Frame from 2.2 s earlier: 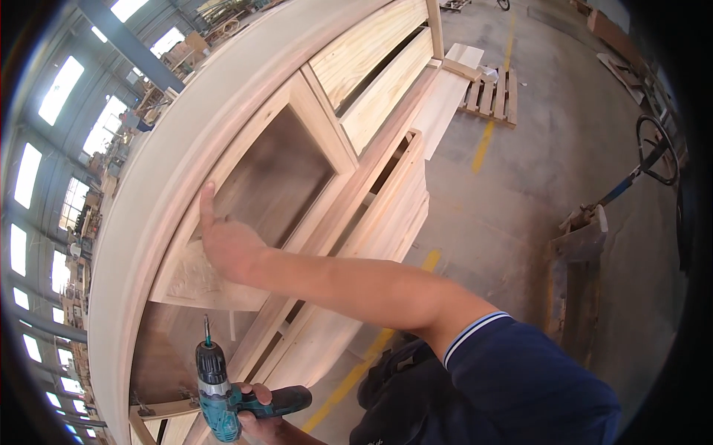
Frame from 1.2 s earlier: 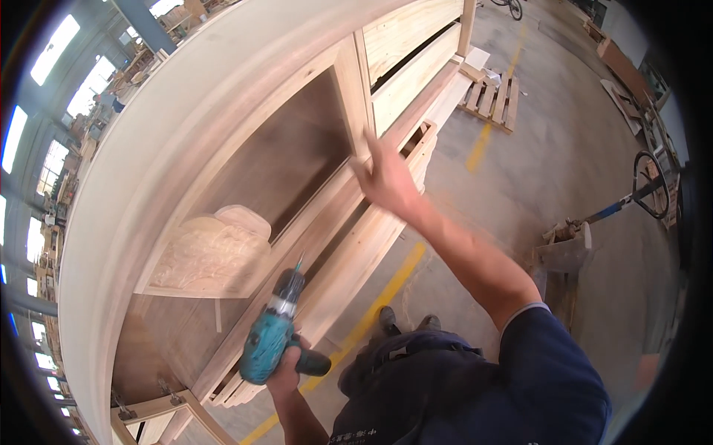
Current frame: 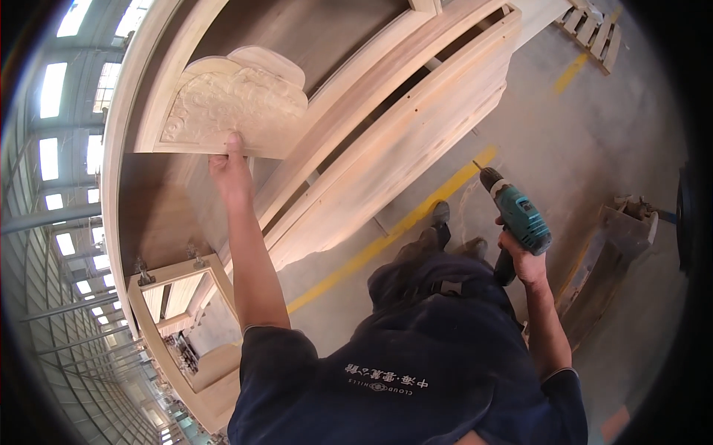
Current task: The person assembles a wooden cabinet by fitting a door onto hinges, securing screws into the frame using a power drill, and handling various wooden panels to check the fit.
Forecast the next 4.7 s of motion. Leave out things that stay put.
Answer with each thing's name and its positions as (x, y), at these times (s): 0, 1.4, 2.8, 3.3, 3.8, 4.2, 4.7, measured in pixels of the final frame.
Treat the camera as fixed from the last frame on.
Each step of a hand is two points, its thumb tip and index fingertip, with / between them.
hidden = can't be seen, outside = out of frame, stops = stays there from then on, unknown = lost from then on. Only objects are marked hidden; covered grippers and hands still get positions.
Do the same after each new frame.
teal cordless drill: (519, 218) (536, 245) (496, 415) (492, 417) (492, 405) (487, 409) (487, 409)
wooden cabinet door with carved panel: (273, 56) (304, 21) hidden hidden (314, 15) stops
left hand: (234, 137)/(229, 130) (103, 160)/(127, 119) (567, 283)/(574, 277) (561, 348)/(566, 343) (555, 288)/(561, 273) (522, 237)/(523, 224) (612, 171)/(608, 160)
right hand: (505, 238)/(505, 219) (512, 259)/(522, 232) (490, 391)/(497, 404) (475, 394)/(485, 403) (470, 395)/(485, 399) (584, 387)/(589, 385) (615, 300)/(617, 298)

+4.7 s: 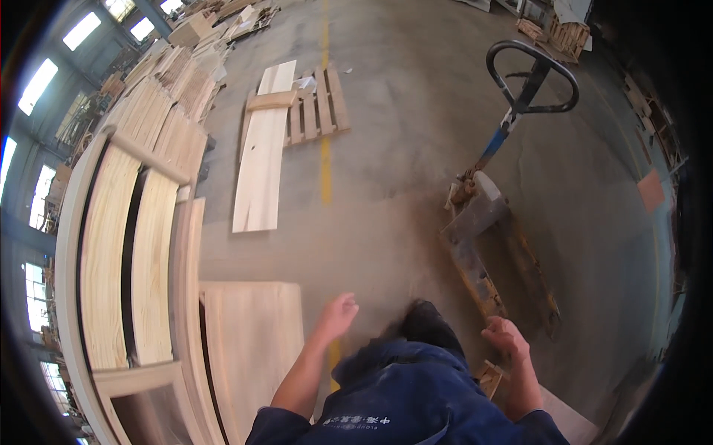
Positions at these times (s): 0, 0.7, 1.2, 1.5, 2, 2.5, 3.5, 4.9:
left hand: (357, 307)/(352, 296) (353, 162)/(347, 158) (389, 64)/(386, 63) (417, 51)/(414, 51) (489, 73)/(486, 74) (563, 80)/(561, 80) (644, 158)/(642, 157) unknown
right hand: (485, 334)/(491, 320) (403, 119)/(403, 119) (452, 80)/(455, 83) (491, 105)/(494, 113) (541, 102)/(542, 111) (571, 138)/(567, 142) (637, 182)/(634, 185) (677, 255)/(676, 257)

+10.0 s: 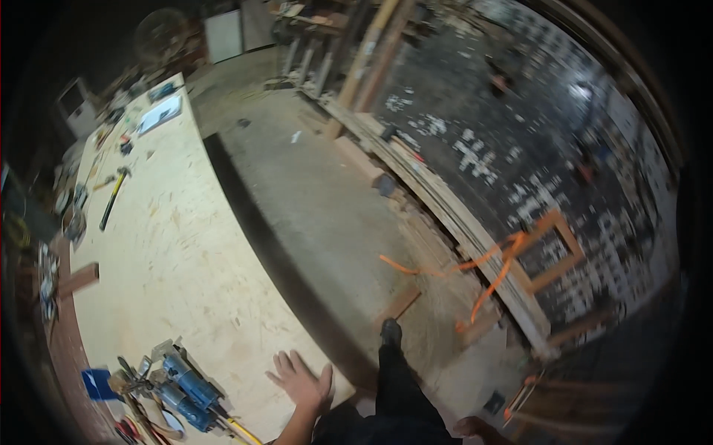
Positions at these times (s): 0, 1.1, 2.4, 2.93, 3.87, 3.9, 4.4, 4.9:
thin dark screwdriver bit: hidden hidden (129, 208) (360, 311) hidden hidden hidden hidden
left hand: (330, 369)/(291, 355) (340, 368)/(320, 370) (282, 271)/(291, 283) (362, 311)/(359, 310) outside outside unknown
right hand: (455, 424)/(457, 429) (209, 188)/(210, 188) (130, 203)/(131, 205) (349, 315)/(357, 310) outside outside outside unknown

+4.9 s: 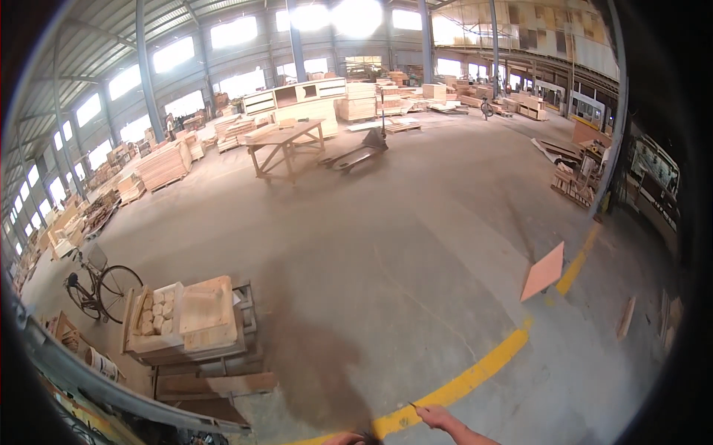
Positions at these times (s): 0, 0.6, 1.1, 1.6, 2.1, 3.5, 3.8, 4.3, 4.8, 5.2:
wooden cabinet door with carved panel: (260, 103) (260, 103) (260, 103) (260, 103) (260, 103) (260, 103) (260, 103) (260, 103) (265, 105) (277, 104)
thin dark screwdriver bit: (413, 406) (399, 254) (387, 187) (384, 154) (381, 133) hidden hidden hidden (306, 118) (298, 116)
left hand: (364, 444)/(364, 442) (362, 241)/(361, 243) (358, 173)/(358, 175) (361, 144)/(360, 146) (358, 126)/(358, 128) (324, 106)/(321, 105) (306, 108)/(301, 108) (280, 105)/(275, 105) (271, 104)/(269, 104) (292, 104)/(288, 104)
right hand: (416, 411)/(422, 419) (422, 306)/(427, 315) (388, 187)/(390, 194) (396, 183)/(399, 189) (382, 133)/(382, 136) (358, 122)/(358, 124) (343, 119)/(344, 120) (324, 117)/(324, 118) (308, 118)/(307, 119) (298, 115)/(300, 117)

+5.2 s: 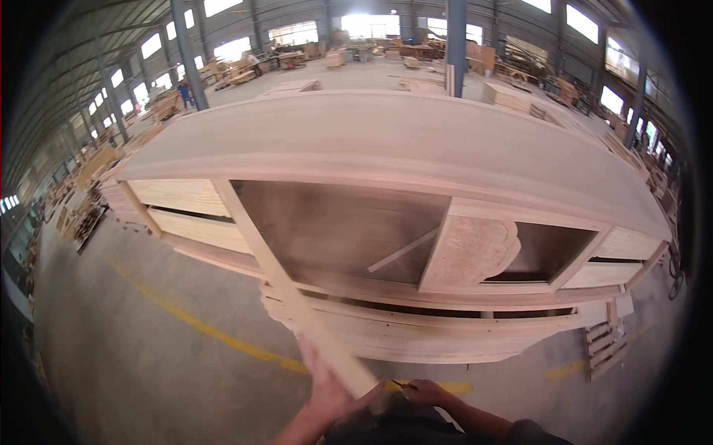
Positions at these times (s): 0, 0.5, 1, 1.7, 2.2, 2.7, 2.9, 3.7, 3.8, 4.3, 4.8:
wooden cabinet door with carved panel: (290, 291) (337, 239) (337, 231) (323, 231) stops
thin dark screwdriver bit: (401, 385) (443, 383) (436, 373) (435, 358) (387, 361) (386, 365) (396, 359) (402, 369) stops
left hand: (376, 393)/(356, 356) (442, 290)/(389, 248) (442, 269)/(398, 230) (348, 257)/(299, 245) (278, 239)/(246, 232) (259, 234)/(238, 224) (263, 231)/(245, 228) (254, 229)/(238, 231) (253, 230)/(238, 231) (253, 244)/(239, 234) (264, 252)/(257, 251)
right hand: (403, 390)/(408, 393) (446, 390)/(446, 393) (440, 381)/(441, 382) (446, 365)/(436, 353) (390, 369)/(397, 370) (385, 372)/(387, 371) (397, 370)/(398, 369) (402, 378)/(401, 375) stops

